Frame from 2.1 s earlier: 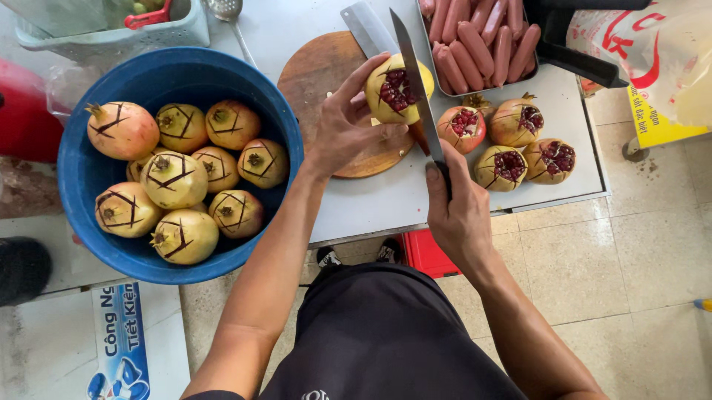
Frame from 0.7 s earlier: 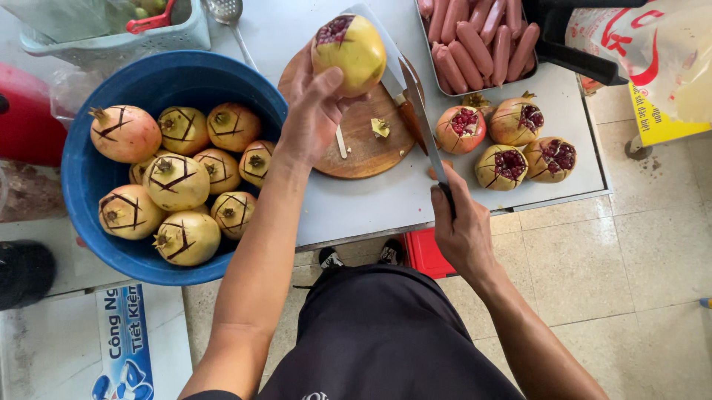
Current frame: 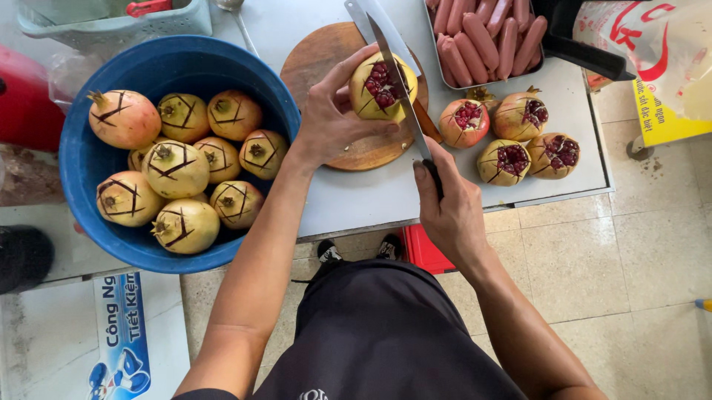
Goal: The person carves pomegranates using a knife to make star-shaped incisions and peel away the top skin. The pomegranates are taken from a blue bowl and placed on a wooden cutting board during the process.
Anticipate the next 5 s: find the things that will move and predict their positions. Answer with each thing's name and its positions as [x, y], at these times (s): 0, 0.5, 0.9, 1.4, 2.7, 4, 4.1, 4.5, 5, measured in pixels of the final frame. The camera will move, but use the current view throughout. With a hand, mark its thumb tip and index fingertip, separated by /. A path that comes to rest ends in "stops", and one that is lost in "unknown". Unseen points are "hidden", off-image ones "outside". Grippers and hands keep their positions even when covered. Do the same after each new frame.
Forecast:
black-handled knife: [408, 109] [402, 101] [413, 155] [410, 106] [405, 149] [404, 108] [404, 106] [400, 90] [408, 151]
yellow pomegranate with exposed seeds: [383, 87] [384, 92] [341, 50] [373, 82] [346, 49] [377, 80] [378, 79] [383, 88] [335, 44]
left hand: [397, 131]/[377, 47] [394, 133]/[379, 57] [339, 74]/[318, 22] [389, 125]/[368, 44] [354, 80]/[333, 17] [385, 121]/[367, 44] [385, 121]/[367, 44] [390, 125]/[373, 54] [328, 67]/[311, 21]
right hand: [419, 168]/[426, 136] [415, 161]/[420, 130] [426, 200]/[429, 173] [421, 167]/[427, 136] [419, 197]/[425, 169] [417, 167]/[423, 135] [416, 168]/[422, 135] [410, 148]/[416, 113] [421, 196]/[424, 168]

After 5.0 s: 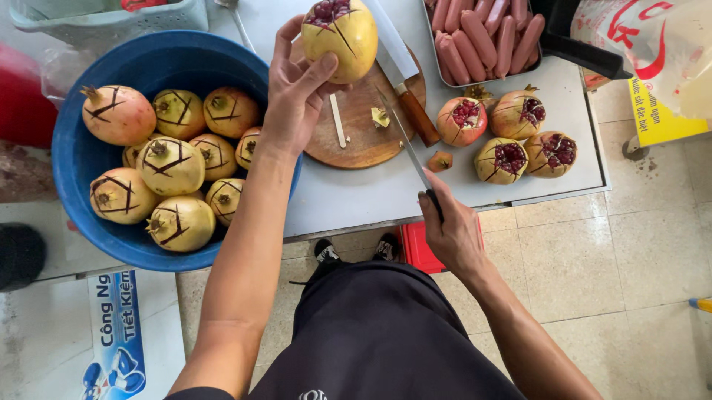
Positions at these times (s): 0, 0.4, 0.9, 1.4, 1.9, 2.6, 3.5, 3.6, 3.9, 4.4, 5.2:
black-handled knife: [411, 150] [416, 110] [408, 106] [399, 87] [409, 148] [573, 158] [597, 150] [561, 123] [437, 89] [370, 94] [397, 75]
yellow pomegranate with exposed seeds: [339, 40] [367, 69] [381, 75] [385, 84] [329, 37] [507, 120] [544, 141] stops
scored yellow pomegranate with crown: [250, 148] [250, 148] [250, 148] [250, 148] [250, 148] [250, 148] [250, 148] [250, 148] [250, 148] [223, 134] [344, 102]
left hand: [332, 63]/[315, 16] [393, 108]/[362, 30] [394, 119]/[370, 36] [394, 124]/[375, 49] [322, 62]/[317, 15] [514, 153]/[507, 93] [519, 156]/[517, 99] [457, 125]/[450, 87] [253, 155]/[237, 116] [243, 161]/[204, 103] [314, 85]/[340, 69]
right hand: [422, 195]/[426, 167] [426, 171]/[432, 140] [417, 163]/[423, 130] [414, 153]/[419, 121] [424, 193]/[426, 164] [546, 204]/[545, 194] [560, 202]/[558, 188] [531, 180]/[527, 170] [432, 152]/[429, 150] [378, 154]/[377, 132] [400, 135]/[390, 127]

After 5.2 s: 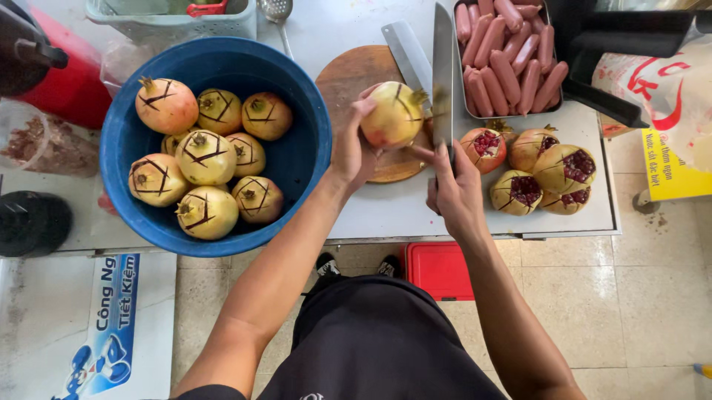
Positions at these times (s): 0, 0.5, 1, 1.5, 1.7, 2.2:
black-handled knife: [444, 94] [435, 155] [444, 155] [424, 148] [440, 148] [458, 144]
scored yellow pomegranate with crown: [392, 114] [369, 89] [367, 81] [366, 87] [369, 88] [376, 87]
left hand: [369, 96]/[390, 85] [358, 69]/[362, 54] [369, 74]/[359, 49] [364, 81]/[343, 61] [368, 77]/[353, 57] [383, 87]/[366, 57]
right hand: [441, 148]/[431, 141] [459, 195]/[455, 167] [462, 196]/[460, 167] [436, 200]/[436, 173] [469, 192]/[464, 166] [491, 180]/[486, 155]

